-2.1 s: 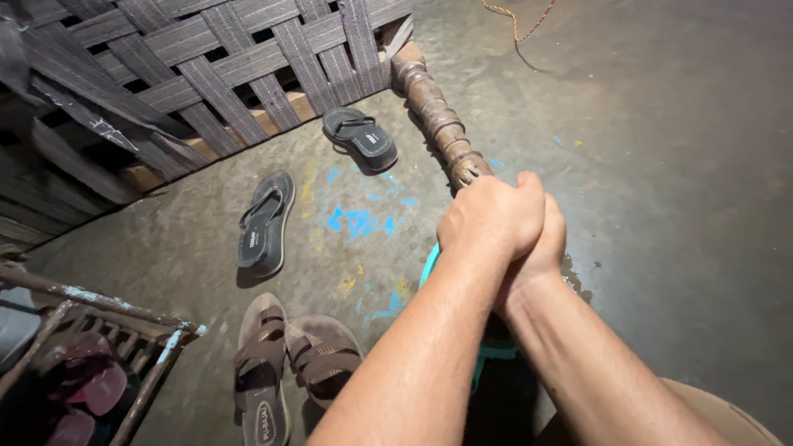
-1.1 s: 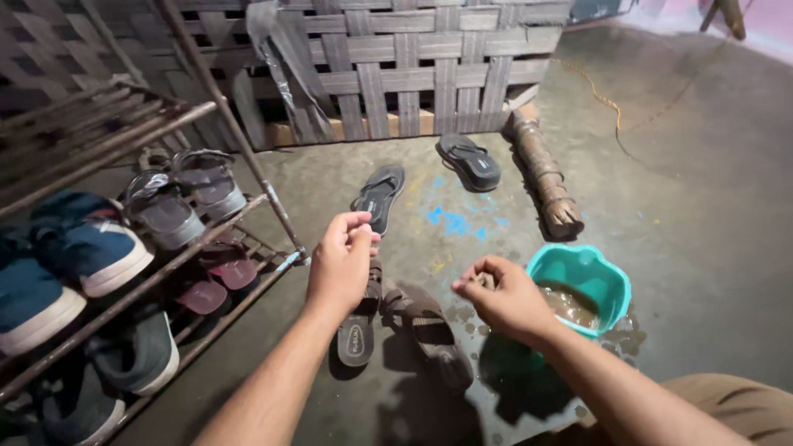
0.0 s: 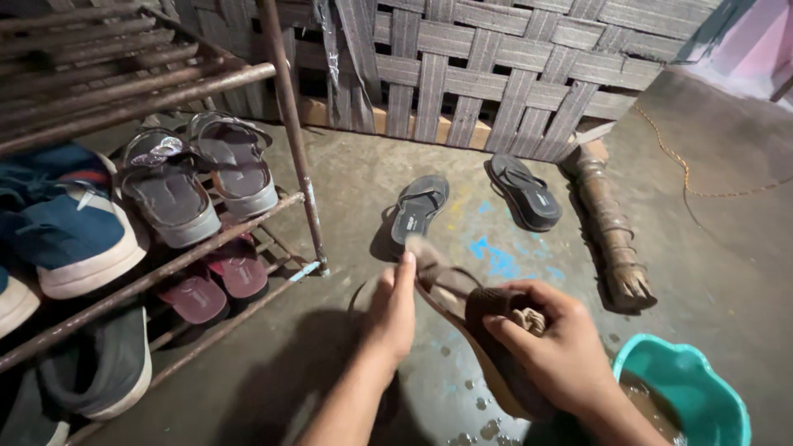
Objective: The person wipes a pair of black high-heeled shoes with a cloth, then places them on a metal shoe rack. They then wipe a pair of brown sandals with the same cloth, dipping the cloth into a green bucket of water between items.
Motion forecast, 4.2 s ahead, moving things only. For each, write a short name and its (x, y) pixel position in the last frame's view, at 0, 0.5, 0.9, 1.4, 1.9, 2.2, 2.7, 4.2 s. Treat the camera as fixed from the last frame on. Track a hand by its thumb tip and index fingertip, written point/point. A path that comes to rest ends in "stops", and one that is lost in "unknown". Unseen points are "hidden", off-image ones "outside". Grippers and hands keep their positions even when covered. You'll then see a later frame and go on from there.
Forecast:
brown strappy sandal: (477, 320) (394, 277) (382, 281) (425, 288) (488, 218) (610, 228) (560, 148) (581, 173)
beige wiping cloth: (529, 321) (507, 297) (426, 332) (473, 344) (527, 358) (648, 222) (640, 262) (611, 139)
left hand: (407, 253)/(417, 268) (331, 241)/(414, 243) (307, 252)/(415, 262) (350, 252)/(395, 240) (423, 172)/(502, 171) (553, 207)/(697, 238) (482, 146)/(617, 147) (496, 126)/(640, 123)
right hand: (488, 321)/(493, 298) (510, 309)/(504, 252) (438, 373)/(433, 313) (460, 350)/(473, 298) (546, 394)/(545, 328) (679, 313)/(740, 257) (643, 301)/(698, 221) (668, 279)/(729, 210)

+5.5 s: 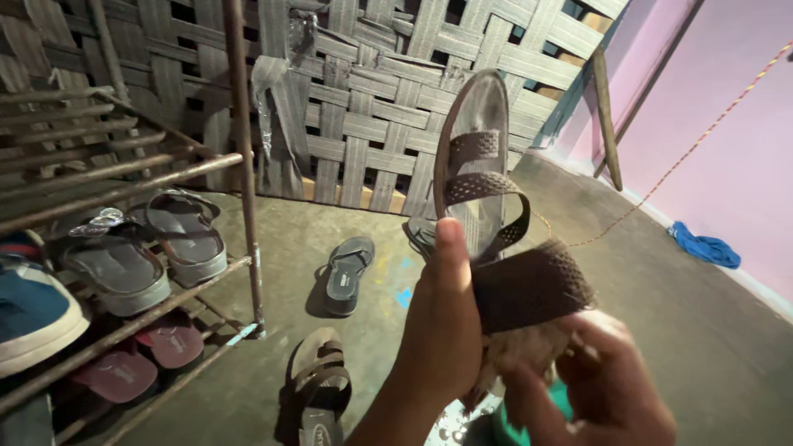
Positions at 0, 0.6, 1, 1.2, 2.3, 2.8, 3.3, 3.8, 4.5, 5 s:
brown strappy sandal: (496, 254) (484, 260) (470, 252) (468, 253) (471, 259) (463, 274) (450, 245) (462, 260) (504, 274) (487, 269)
beige wiping cloth: (520, 353) (527, 352) (503, 361) (500, 368) (493, 386) (496, 402) (484, 388) (498, 399) (530, 403) (527, 378)
left hand: (441, 233)/(474, 233) (420, 244)/(506, 253) (407, 235)/(488, 242) (406, 236)/(494, 246) (404, 248)/(484, 268) (399, 256)/(467, 256) (373, 237)/(489, 261) (395, 247)/(497, 272) (433, 257)/(528, 259) (420, 255)/(526, 273)
right hand: (525, 388)/(556, 347) (502, 369)/(536, 325) (504, 398)/(538, 327) (505, 408)/(536, 341) (525, 412)/(549, 365) (519, 407)/(529, 370) (502, 420)/(517, 361) (509, 406)/(519, 360) (566, 390)/(576, 336) (558, 404)/(563, 348)

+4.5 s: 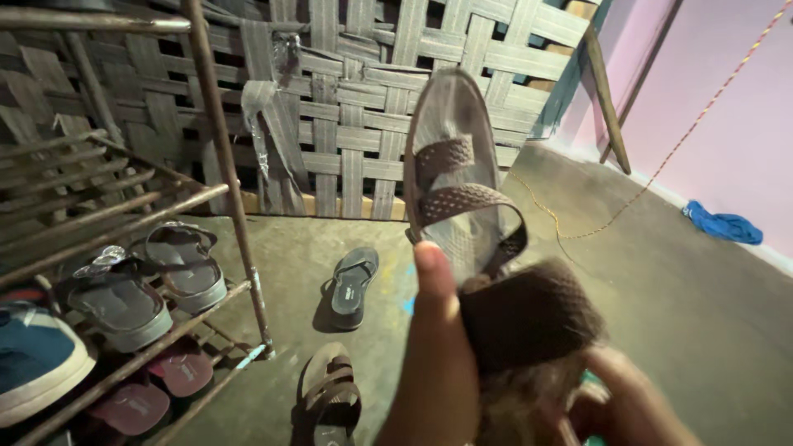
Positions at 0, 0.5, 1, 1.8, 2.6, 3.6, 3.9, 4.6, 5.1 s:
brown strappy sandal: (486, 273) (469, 269) (490, 267) (578, 277) (577, 290) (607, 280) (608, 285) (543, 290) (461, 271)
beige wiping cloth: (527, 399) (522, 374) (633, 373) (627, 281) (617, 357) (678, 312) (677, 291) (603, 246) (484, 234)
left hand: (413, 261)/(510, 255) (400, 260)/(510, 269) (438, 243)/(478, 268) (562, 307)/(545, 266) (557, 313)/(550, 265) (569, 296)/(595, 283) (560, 303)/(595, 309) (512, 267)/(521, 290) (398, 250)/(435, 293)
right hand: (562, 384)/(569, 328) (554, 398)/(557, 341) (671, 345)/(663, 289) (610, 321)/(628, 262) (609, 354)/(622, 296) (639, 314)/(675, 264) (647, 311)/(684, 261) (608, 276)/(651, 219) (500, 270)/(468, 213)

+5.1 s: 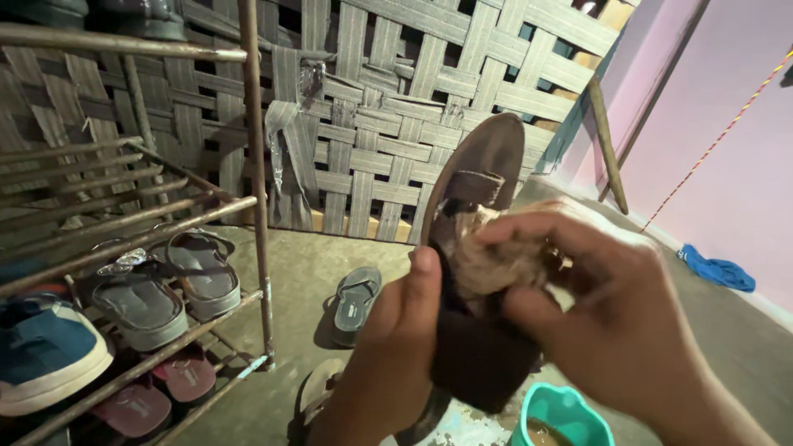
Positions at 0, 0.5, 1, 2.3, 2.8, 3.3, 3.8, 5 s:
brown strappy sandal: (471, 291) (469, 276) (413, 249) (445, 247) (413, 268) (451, 286) (550, 319) (527, 307)
beige wiping cloth: (498, 258) (502, 225) (491, 312) (498, 314) (506, 365) (568, 354) (629, 291) (575, 314)
left hand: (416, 268)/(444, 311) (422, 253)/(444, 300) (408, 236)/(431, 260) (453, 262)/(435, 257) (383, 265)/(387, 256) (385, 265)/(468, 250) (500, 295)/(486, 298) (497, 288)/(522, 297)
right hand: (511, 292)/(485, 238) (522, 251)/(514, 194) (521, 344)/(522, 296) (494, 371)/(512, 291) (513, 406)/(521, 373) (570, 382)/(581, 345) (647, 310)/(634, 273) (593, 342)/(572, 293)

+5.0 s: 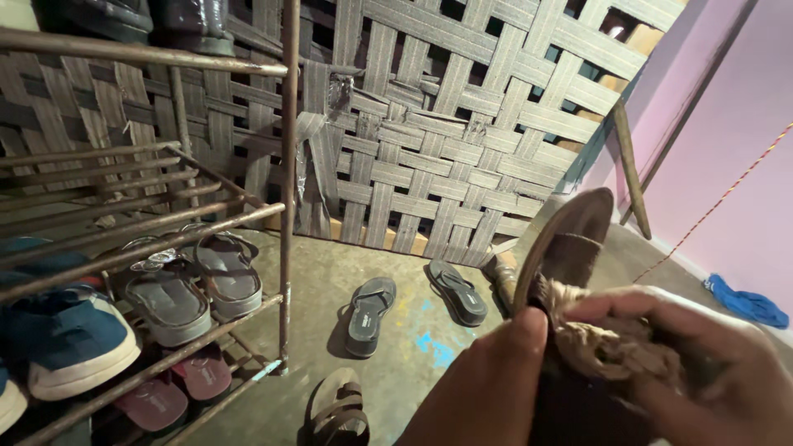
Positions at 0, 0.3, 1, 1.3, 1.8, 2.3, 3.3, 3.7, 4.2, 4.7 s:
brown strappy sandal: (564, 334) (587, 335) (542, 334) (521, 317) (518, 291) (476, 279) (483, 275) (472, 279) (494, 282) (529, 313)
beige wiping cloth: (610, 344) (654, 308) (601, 334) (558, 324) (561, 256) (618, 292) (514, 403) (508, 382) (598, 299) (587, 336)
left hand: (535, 313)/(556, 323) (559, 334)/(571, 327) (512, 316)/(515, 329) (479, 283)/(510, 309) (471, 281)/(480, 305) (422, 250)/(472, 273) (425, 263)/(465, 281) (425, 272)/(467, 291) (456, 269)/(489, 285) (494, 294)/(524, 315)
right hand: (628, 374)/(608, 322) (659, 327)/(650, 279) (598, 354)/(588, 294) (556, 340)/(556, 283) (566, 288)/(571, 254) (606, 298)/(595, 254) (533, 402)/(516, 339) (518, 385)/(499, 321) (617, 290)/(603, 218) (577, 326)/(554, 304)

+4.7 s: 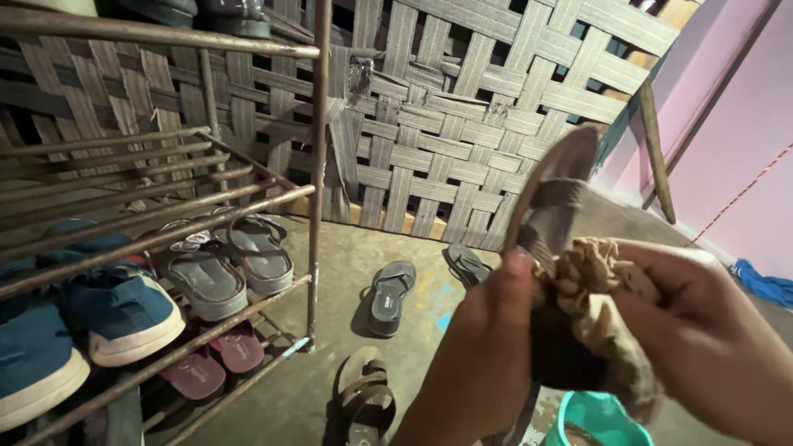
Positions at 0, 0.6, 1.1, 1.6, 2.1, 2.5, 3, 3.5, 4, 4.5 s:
brown strappy sandal: (548, 279) (525, 271) (444, 245) (380, 230) (375, 235) (338, 231) (322, 228) (443, 416) (466, 439) (466, 439)
brown strappy sandal: (365, 399) (365, 399) (365, 399) (365, 399) (365, 399) (365, 399) (365, 399) (365, 399) (367, 416) (571, 343)
beige wiping cloth: (605, 304) (573, 301) (620, 422) (591, 441) (589, 445) outside hidden hidden hidden hidden
left hand: (513, 259)/(542, 283) (489, 248)/(523, 282) (407, 222)/(435, 205) (346, 218)/(351, 201) (344, 219)/(349, 204) (306, 217)/(330, 201) (288, 215)/(361, 207) (395, 319)/(378, 324) (347, 402)/(343, 388) (482, 349)/(484, 318)
right hand: (595, 294)/(571, 275) (577, 316)/(538, 279) (641, 409)/(626, 404) (606, 425)/(593, 419) (607, 425)/(598, 412) (576, 414)/(580, 391) (358, 330)/(372, 249) outside/(475, 427) (497, 435)/(507, 402) (517, 438)/(541, 356)

